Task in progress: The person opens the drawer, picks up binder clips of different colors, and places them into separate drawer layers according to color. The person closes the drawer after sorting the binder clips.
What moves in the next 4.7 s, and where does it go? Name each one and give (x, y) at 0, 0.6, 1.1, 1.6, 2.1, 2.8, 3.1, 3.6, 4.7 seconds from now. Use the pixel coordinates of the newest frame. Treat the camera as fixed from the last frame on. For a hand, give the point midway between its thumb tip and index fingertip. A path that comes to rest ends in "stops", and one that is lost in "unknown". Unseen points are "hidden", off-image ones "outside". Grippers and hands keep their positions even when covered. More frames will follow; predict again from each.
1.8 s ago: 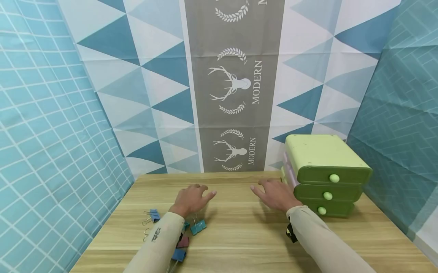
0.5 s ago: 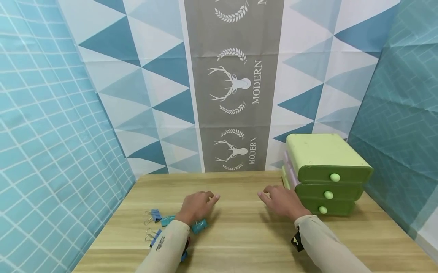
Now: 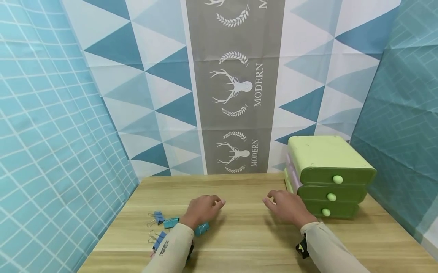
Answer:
left hand: (218, 204) (224, 208) (228, 208) (232, 211) (237, 212) (243, 210) (247, 207) (263, 207) (282, 205)
right hand: (263, 200) (268, 203) (274, 206) (280, 209) (286, 212) (304, 210) (311, 209) (321, 210) (350, 206)

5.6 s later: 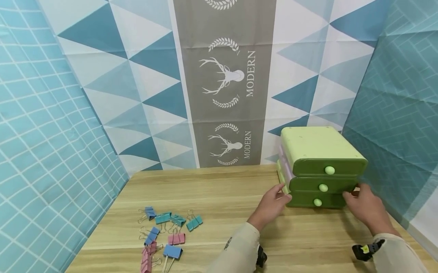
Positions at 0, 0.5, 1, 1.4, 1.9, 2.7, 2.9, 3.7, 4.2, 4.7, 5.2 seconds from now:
green three-drawer organizer: (320, 167) (320, 167) (320, 168) (318, 168) (312, 168) (284, 170) (276, 170) (261, 170) (257, 169) (254, 168) (252, 170)
green drawer with round knob: (318, 200) (318, 200) (319, 201) (317, 201) (309, 203) (281, 205) (275, 205) (260, 203) (256, 203) (253, 202) (251, 204)
left hand: (287, 189) (292, 181) (294, 182) (292, 183) (284, 184) (252, 186) (244, 186) (228, 187) (224, 187) (221, 187) (221, 190)
right hand: (352, 188) (349, 181) (348, 181) (346, 183) (337, 184) (307, 189) (299, 188) (283, 187) (278, 186) (275, 186) (272, 186)

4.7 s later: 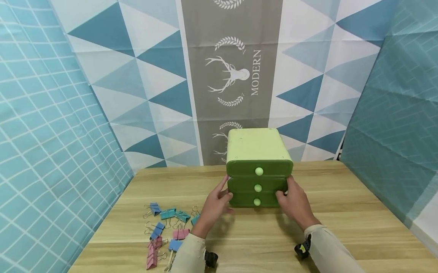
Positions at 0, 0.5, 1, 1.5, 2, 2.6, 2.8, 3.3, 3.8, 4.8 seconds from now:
left hand: (226, 185) (225, 187) (221, 188) (220, 194) (231, 208) (249, 206) (251, 205) (254, 205) (253, 206) (255, 211)
right hand: (279, 184) (276, 184) (273, 186) (274, 174) (271, 163) (270, 164) (270, 163) (269, 164) (269, 164) (270, 168)

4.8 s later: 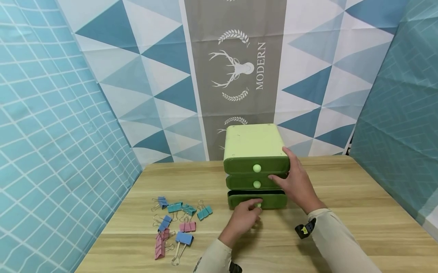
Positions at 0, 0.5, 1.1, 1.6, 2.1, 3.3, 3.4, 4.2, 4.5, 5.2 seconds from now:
green drawer with round knob: (257, 200) (258, 203) (259, 205) (260, 210) (261, 212) stops
left hand: (259, 206) (261, 211) (263, 219) (267, 229) (269, 234) (264, 250) (261, 250) (225, 234) (208, 223) (188, 219)

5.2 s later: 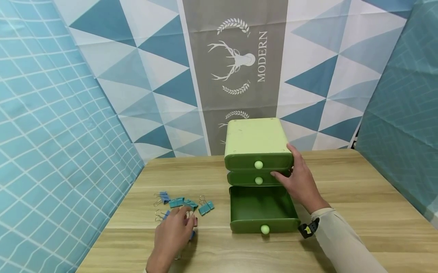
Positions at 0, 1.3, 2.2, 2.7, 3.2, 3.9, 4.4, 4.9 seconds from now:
pink binder clip: (194, 221) (191, 225) (196, 215) (202, 213) (219, 207) (237, 204) (246, 207) (247, 211)
left hand: (189, 215) (185, 215) (187, 213) (194, 206) (212, 199) (232, 195) (241, 198) (243, 202)

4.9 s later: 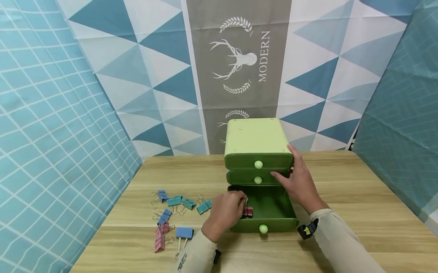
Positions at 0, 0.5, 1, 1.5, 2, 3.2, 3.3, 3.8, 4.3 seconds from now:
left hand: (242, 202) (243, 203) (243, 203) (244, 202) (242, 200) (218, 206) (215, 208) (193, 212) (167, 217)

